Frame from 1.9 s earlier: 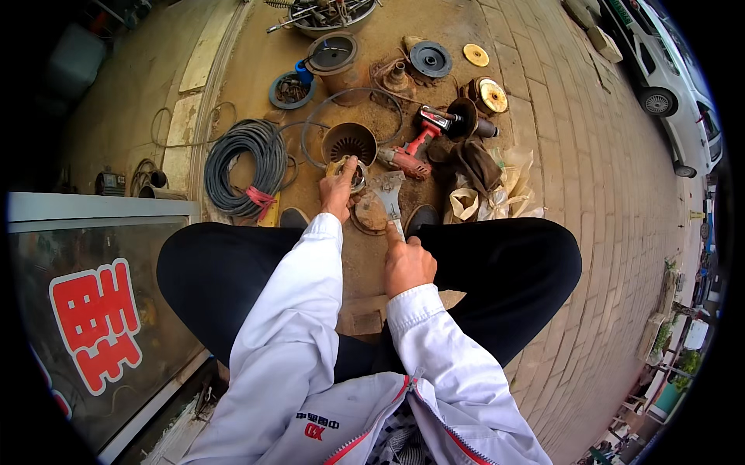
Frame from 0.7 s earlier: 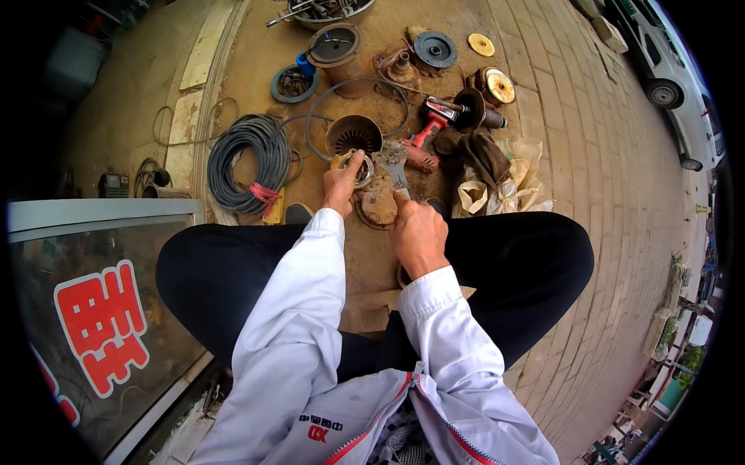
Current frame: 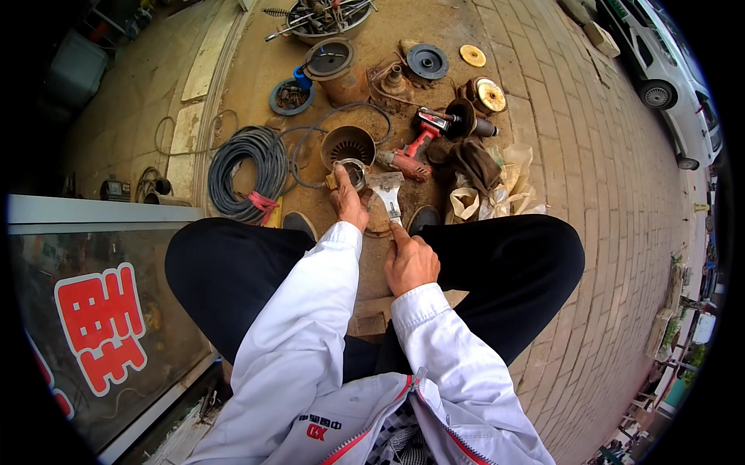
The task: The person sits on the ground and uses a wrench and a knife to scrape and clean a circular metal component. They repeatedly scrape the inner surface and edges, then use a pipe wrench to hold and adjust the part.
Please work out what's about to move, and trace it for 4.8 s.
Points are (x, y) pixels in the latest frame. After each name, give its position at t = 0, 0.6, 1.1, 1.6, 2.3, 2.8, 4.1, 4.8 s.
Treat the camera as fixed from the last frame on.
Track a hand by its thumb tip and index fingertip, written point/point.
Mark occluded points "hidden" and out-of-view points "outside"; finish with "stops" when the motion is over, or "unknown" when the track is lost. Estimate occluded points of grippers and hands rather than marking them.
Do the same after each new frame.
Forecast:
flat metal scraper with wide blade: (391, 205) (393, 201) (392, 203) (392, 199) (390, 196) (389, 184) (392, 206) (394, 200)
left hand: (335, 164)/(351, 169) (339, 183)/(326, 181) (362, 190)/(347, 158) (355, 187)/(348, 162) (351, 187)/(345, 164) (352, 185)/(350, 160) (350, 184)/(354, 151) (351, 178)/(352, 157)
right hand: (396, 248)/(395, 224) (393, 242)/(392, 221) (395, 244)/(392, 223) (393, 247)/(390, 221) (391, 242)/(390, 217) (396, 233)/(390, 208) (393, 248)/(392, 224) (394, 244)/(394, 221)

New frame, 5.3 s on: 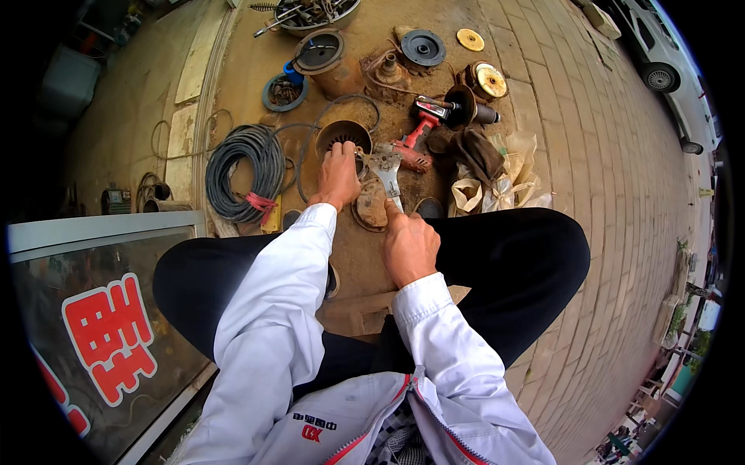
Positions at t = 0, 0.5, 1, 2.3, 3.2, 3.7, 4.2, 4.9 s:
left hand: (349, 172)/(350, 152) (348, 173)/(352, 153) (347, 175)/(353, 155) (360, 177)/(345, 141) (363, 177)/(337, 139) (357, 179)/(344, 142) (356, 179)/(348, 142) (357, 181)/(352, 142)

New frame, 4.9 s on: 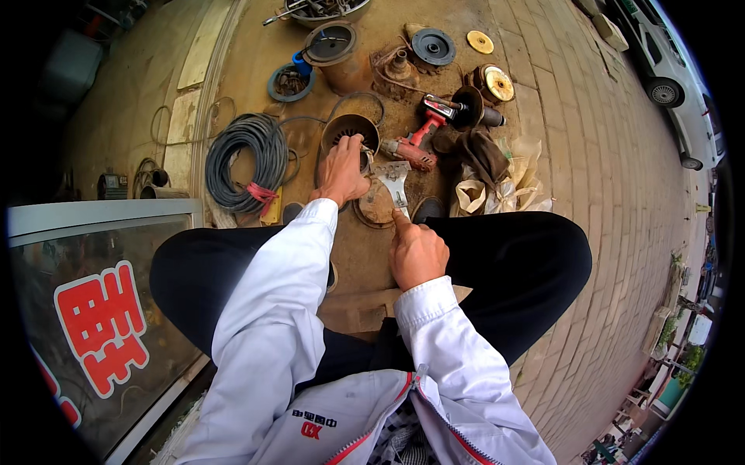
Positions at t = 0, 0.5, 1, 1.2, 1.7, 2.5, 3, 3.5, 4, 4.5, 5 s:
flat metal scraper with wide blade: (398, 194) (400, 193) (399, 194) (399, 189) (398, 183) (412, 182) (382, 193) (382, 194) (384, 186) (385, 187) (403, 197)
left hand: (360, 176)/(357, 137) (361, 177)/(359, 138) (361, 179)/(360, 140) (358, 180)/(359, 140) (358, 179)/(360, 139) (360, 184)/(359, 139) (367, 166)/(340, 134) (359, 177)/(349, 143) (356, 176)/(349, 140) (349, 178)/(357, 144) (352, 176)/(358, 143)
right hand: (400, 228)/(398, 214) (404, 228)/(400, 210) (405, 228)/(403, 213) (406, 225)/(402, 212) (405, 221)/(400, 206) (410, 219)/(413, 201) (392, 234)/(394, 215) (388, 237)/(393, 218) (382, 222)/(385, 208) (389, 227)/(388, 213) (402, 234)/(409, 216)

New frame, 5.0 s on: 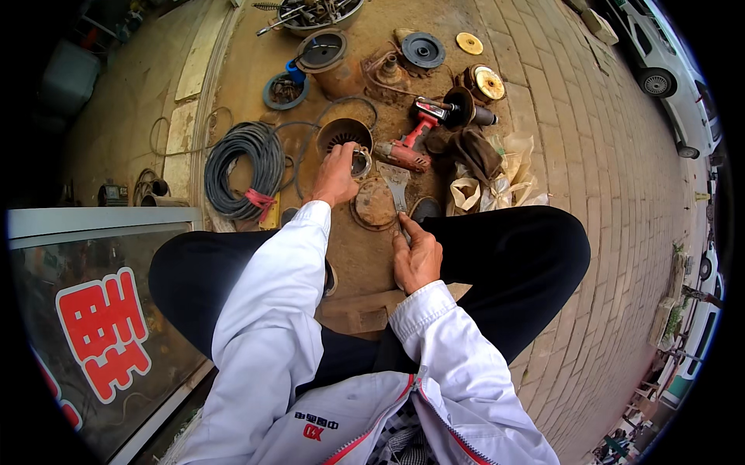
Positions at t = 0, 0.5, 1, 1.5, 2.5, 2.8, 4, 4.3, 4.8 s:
flat metal scraper with wide blade: (398, 196) (468, 149) (453, 200) (444, 157) (410, 196) (420, 208) (404, 207) (406, 202) (406, 200)
left hand: (348, 178)/(354, 146) (350, 177)/(353, 144) (353, 174)/(345, 146) (355, 180)/(355, 146) (365, 180)/(357, 146) (358, 179)/(353, 147) stops
right hand: (398, 232)/(405, 215) (429, 214)/(458, 181) (459, 246)/(449, 171) (439, 150)/(436, 151) (381, 178)/(387, 173) (398, 182)/(399, 179) (388, 178)/(390, 173) stops

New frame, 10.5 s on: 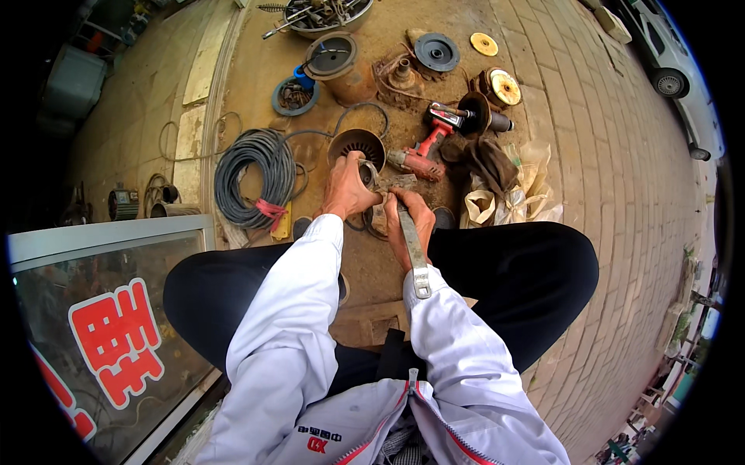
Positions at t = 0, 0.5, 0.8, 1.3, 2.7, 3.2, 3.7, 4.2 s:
left hand: (380, 192)/(358, 155) (383, 190)/(357, 154) (380, 192)/(356, 155) (381, 196)/(354, 148) (361, 188)/(351, 163) stops

